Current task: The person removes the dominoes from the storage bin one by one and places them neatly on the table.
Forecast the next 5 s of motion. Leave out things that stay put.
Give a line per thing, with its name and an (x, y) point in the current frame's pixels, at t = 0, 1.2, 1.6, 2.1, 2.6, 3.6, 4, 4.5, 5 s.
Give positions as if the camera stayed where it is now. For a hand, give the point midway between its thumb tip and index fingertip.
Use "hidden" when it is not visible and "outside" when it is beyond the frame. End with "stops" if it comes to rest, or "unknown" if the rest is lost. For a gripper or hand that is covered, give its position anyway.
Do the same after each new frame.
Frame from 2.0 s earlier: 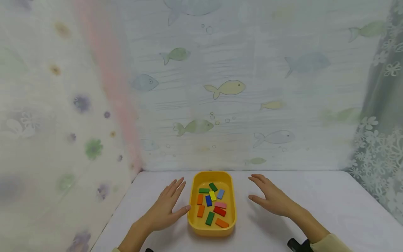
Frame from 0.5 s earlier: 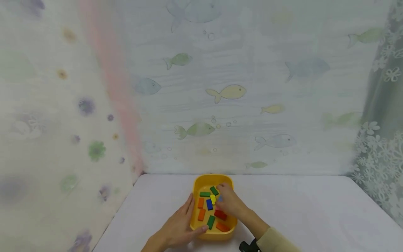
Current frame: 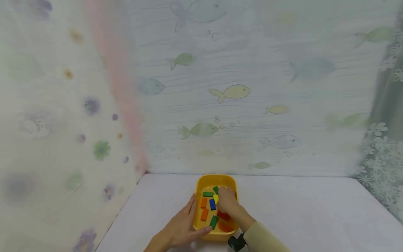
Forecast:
light blue domino: hidden (215, 201) (215, 200) (217, 192) (234, 188) (248, 190) stops
right hand: (218, 199) (211, 204) (211, 202) (214, 193) (231, 189) (244, 193) (242, 192) (242, 191) (241, 188)

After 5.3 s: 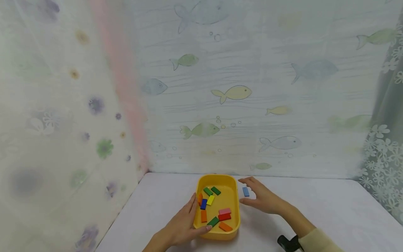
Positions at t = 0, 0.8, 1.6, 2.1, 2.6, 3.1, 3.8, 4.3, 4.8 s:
orange domino: (200, 200) (200, 200) (200, 200) (200, 199) (200, 200) (205, 195) (223, 190) (240, 187) (254, 187)
right hand: (236, 190) (209, 198) (201, 199) (198, 203) (197, 203) (202, 196) (219, 191) (235, 189) (250, 188)

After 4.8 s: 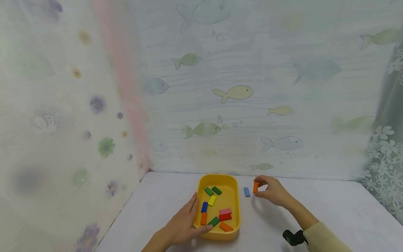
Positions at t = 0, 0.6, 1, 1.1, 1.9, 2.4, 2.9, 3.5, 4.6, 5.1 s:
right hand: (251, 189) (252, 193) (252, 192) (252, 192) (253, 192) (255, 191) (243, 191) (218, 198) (209, 199) (209, 203)

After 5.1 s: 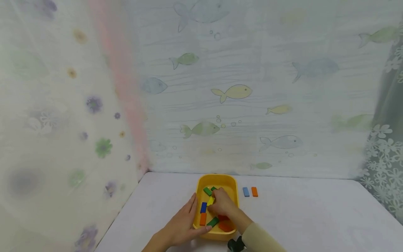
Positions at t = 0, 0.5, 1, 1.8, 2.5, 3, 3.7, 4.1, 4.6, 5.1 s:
yellow domino: (210, 201) (210, 202) (211, 202) (217, 195) (243, 189) (258, 187) (266, 191) stops
right hand: (208, 203) (207, 205) (207, 205) (212, 196) (238, 191) (253, 187) (261, 192) stops

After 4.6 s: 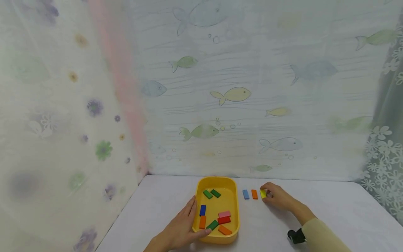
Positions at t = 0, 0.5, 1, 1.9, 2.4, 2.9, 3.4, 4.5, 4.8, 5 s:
right hand: (259, 195) (259, 195) (259, 195) (252, 196) (236, 200) (217, 208) (204, 210) stops

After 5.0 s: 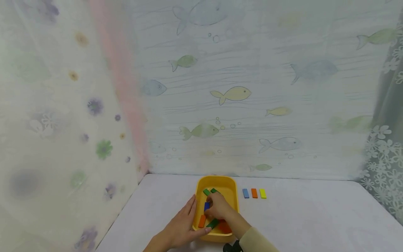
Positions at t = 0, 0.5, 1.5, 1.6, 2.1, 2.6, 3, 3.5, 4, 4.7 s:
dark blue domino: (207, 206) (205, 208) (204, 201) (204, 199) (211, 195) (226, 192) (240, 188) (258, 185) (271, 188) (272, 192)
right hand: (203, 207) (203, 209) (200, 202) (200, 201) (208, 195) (222, 193) (236, 190) (254, 186) (267, 189) (269, 194)

